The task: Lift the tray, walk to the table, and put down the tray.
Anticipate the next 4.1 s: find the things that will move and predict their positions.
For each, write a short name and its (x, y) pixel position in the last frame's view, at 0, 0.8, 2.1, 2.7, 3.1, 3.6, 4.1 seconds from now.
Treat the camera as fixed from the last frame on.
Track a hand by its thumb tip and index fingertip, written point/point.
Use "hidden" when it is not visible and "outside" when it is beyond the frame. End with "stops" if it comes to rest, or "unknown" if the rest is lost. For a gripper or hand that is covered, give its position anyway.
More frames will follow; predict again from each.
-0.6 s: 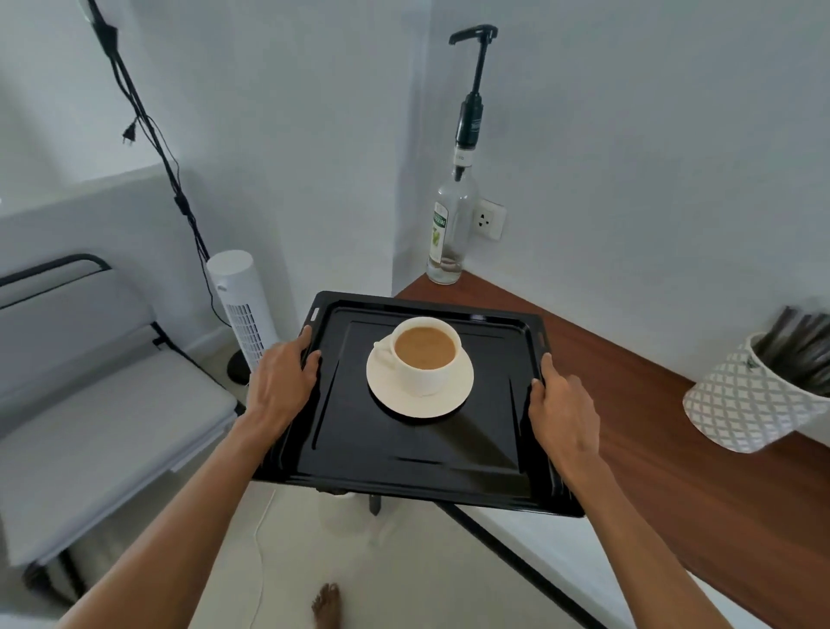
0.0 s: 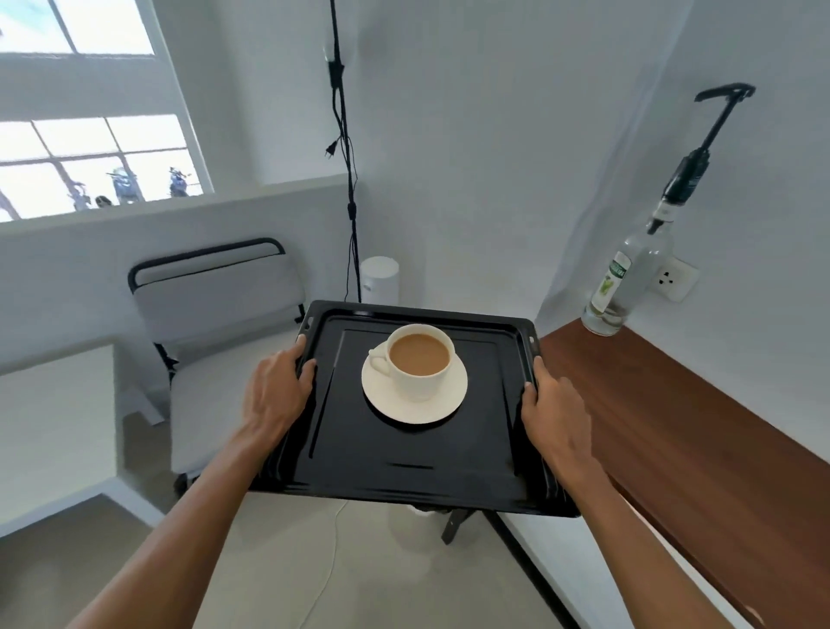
black tray: (415, 409) (175, 389) outside outside outside outside outside
white coffee cup: (419, 361) (172, 345) outside outside outside outside outside
white saucer: (415, 381) (171, 365) outside outside outside outside outside
left hand: (309, 358)/(299, 337) (30, 383)/(9, 362) outside outside outside outside outside
right hand: (532, 379)/(541, 351) (287, 329)/(293, 306) (8, 311)/(18, 293) outside (3, 360)/(16, 342) (55, 391)/(65, 376) (71, 395)/(79, 382)

